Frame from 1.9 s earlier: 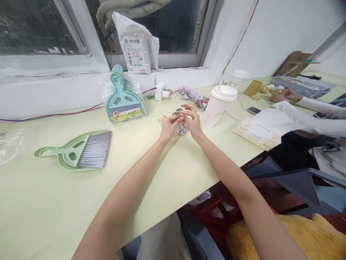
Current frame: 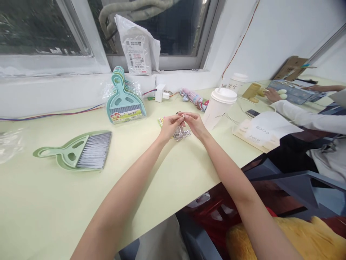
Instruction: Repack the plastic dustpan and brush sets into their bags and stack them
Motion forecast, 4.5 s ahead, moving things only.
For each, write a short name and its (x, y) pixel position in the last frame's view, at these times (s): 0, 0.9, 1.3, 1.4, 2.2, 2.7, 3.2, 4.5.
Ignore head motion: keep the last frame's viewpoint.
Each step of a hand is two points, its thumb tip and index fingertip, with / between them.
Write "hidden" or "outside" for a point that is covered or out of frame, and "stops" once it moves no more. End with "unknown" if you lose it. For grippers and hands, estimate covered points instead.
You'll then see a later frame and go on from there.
left hand: (186, 117)/(185, 124) (183, 116)/(183, 122) (182, 115)/(181, 122) (182, 115)/(181, 122) (180, 115)/(181, 119) (176, 115)/(179, 114) (176, 116)/(180, 115) (174, 118)/(178, 119)

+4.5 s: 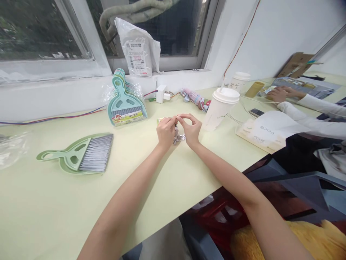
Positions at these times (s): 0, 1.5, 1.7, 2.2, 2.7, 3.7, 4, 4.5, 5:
left hand: (175, 119)/(179, 120) (175, 121)/(181, 122) (181, 118)/(183, 124) (185, 122)/(183, 127) (187, 123)/(185, 127) (185, 127)/(183, 132) (185, 128)/(183, 133) (187, 129)/(182, 134) (186, 120)/(185, 126)
right hand: (178, 117)/(178, 118) (179, 117)/(180, 118) (181, 118)/(180, 116) (183, 120)/(181, 119) (184, 119)/(180, 119) (184, 124)/(182, 125) (185, 125)/(182, 125) (185, 126)/(182, 127) (182, 119)/(180, 118)

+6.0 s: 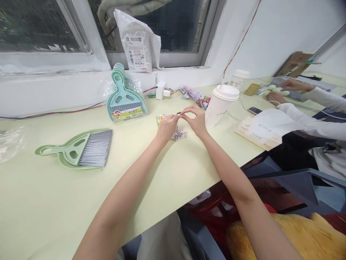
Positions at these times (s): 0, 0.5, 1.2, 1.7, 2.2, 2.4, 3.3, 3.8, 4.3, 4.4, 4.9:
left hand: (178, 118)/(178, 121) (178, 118)/(178, 120) (180, 116)/(182, 120) (184, 112)/(186, 114) (184, 111)/(185, 112) (183, 111)/(185, 112) (180, 112)/(183, 115) (182, 112)/(185, 116) (185, 112)/(185, 120) (188, 114)/(185, 121) (189, 117)/(184, 124)
right hand: (179, 114)/(181, 115) (179, 114)/(181, 116) (181, 113)/(182, 115) (185, 110)/(185, 113) (184, 110)/(184, 113) (185, 109)/(183, 112) (182, 110)/(180, 112) (182, 112)/(180, 111) (184, 112)/(180, 112) (185, 113)/(181, 113) (185, 116)/(182, 116)

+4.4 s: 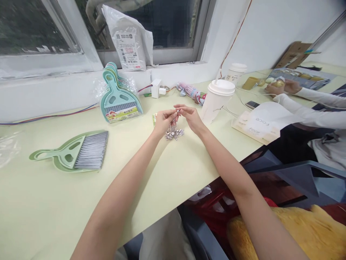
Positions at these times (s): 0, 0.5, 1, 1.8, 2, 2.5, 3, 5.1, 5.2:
green plastic dustpan: (72, 153) (72, 153) (72, 153) (72, 153) (72, 153) (72, 153) (72, 153) (60, 176) (63, 171)
green hand brush with grey bristles: (80, 151) (80, 151) (80, 151) (80, 151) (80, 151) (80, 151) (80, 151) (62, 174) (60, 174)
bunch of metal keys: (174, 132) (173, 132) (173, 132) (173, 133) (173, 133) (174, 132) (173, 133) (181, 127) (181, 127)
left hand: (181, 112)/(180, 119) (183, 115)/(179, 122) (180, 113)/(179, 122) (180, 110)/(177, 118) (180, 110)/(179, 119) (180, 110)/(178, 120) (181, 111)/(178, 122) (27, 182)/(30, 185) (47, 177)/(48, 177)
right hand: (179, 111)/(176, 111) (179, 114)/(177, 114) (179, 113)/(176, 112) (178, 110)/(174, 108) (178, 110)/(174, 108) (180, 110)/(175, 109) (179, 110)/(176, 109) (76, 161)/(75, 155) (63, 172)/(64, 164)

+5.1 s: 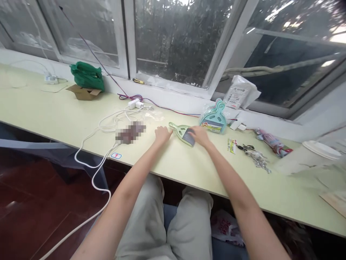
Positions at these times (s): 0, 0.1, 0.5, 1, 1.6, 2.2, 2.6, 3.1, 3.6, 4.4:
green plastic dustpan: (184, 134) (183, 134) (202, 140) (205, 145) (199, 139) (180, 139) (182, 140) (199, 145) (197, 146) (184, 129)
green hand brush with grey bristles: (185, 134) (185, 134) (204, 139) (200, 146) (200, 139) (216, 148) (209, 146) (200, 146) (198, 148) (187, 131)
yellow-green label card: (232, 146) (232, 146) (232, 146) (232, 146) (232, 146) (232, 146) (232, 146) (232, 146) (232, 146) (225, 140)
left hand: (173, 129)/(167, 131) (177, 132)/(172, 132) (189, 134)/(187, 138) (193, 140)/(193, 141) (191, 131)/(195, 125) (172, 131)/(169, 131) (174, 133)/(172, 133) (184, 137)/(189, 132) (187, 141)/(187, 143) (182, 132)/(178, 127)
right hand: (191, 133)/(189, 130) (181, 134)/(181, 131) (195, 132)/(195, 134) (197, 139)/(200, 139) (198, 128)/(198, 129) (208, 141)/(215, 139) (204, 135)/(206, 135) (191, 138)/(192, 138) (191, 141)/(191, 141) (222, 145)/(221, 141)

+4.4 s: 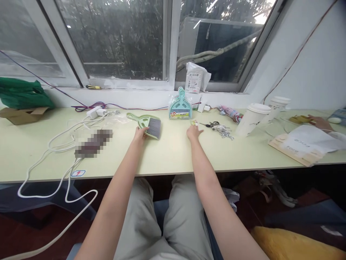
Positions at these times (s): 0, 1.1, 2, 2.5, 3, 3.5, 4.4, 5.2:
green plastic dustpan: (148, 124) (152, 127) (155, 122) (161, 121) (163, 121) (160, 123) (157, 124) (157, 117)
green hand brush with grey bristles: (150, 125) (153, 129) (156, 124) (161, 123) (164, 123) (161, 125) (158, 126) (156, 120)
yellow-green label card: (195, 124) (162, 123) (163, 122) (167, 122) (170, 121) (167, 122) (162, 121) (162, 118)
clear plastic bag: (120, 119) (120, 119) (120, 119) (140, 126) (139, 136) (136, 131) (138, 119) (147, 117)
left hand: (149, 128)/(145, 125) (151, 126)/(149, 125) (146, 121)/(147, 122) (138, 126)/(136, 129) (147, 128)/(142, 121) (127, 134)/(127, 133) (144, 121)/(146, 117) (148, 117)/(149, 116)
right hand: (191, 129)/(190, 126) (162, 122)/(163, 121) (163, 126)/(165, 122) (167, 124)/(169, 122) (169, 124)/(171, 122) (167, 125)/(169, 123) (161, 126)/(162, 123) (162, 122)/(164, 119)

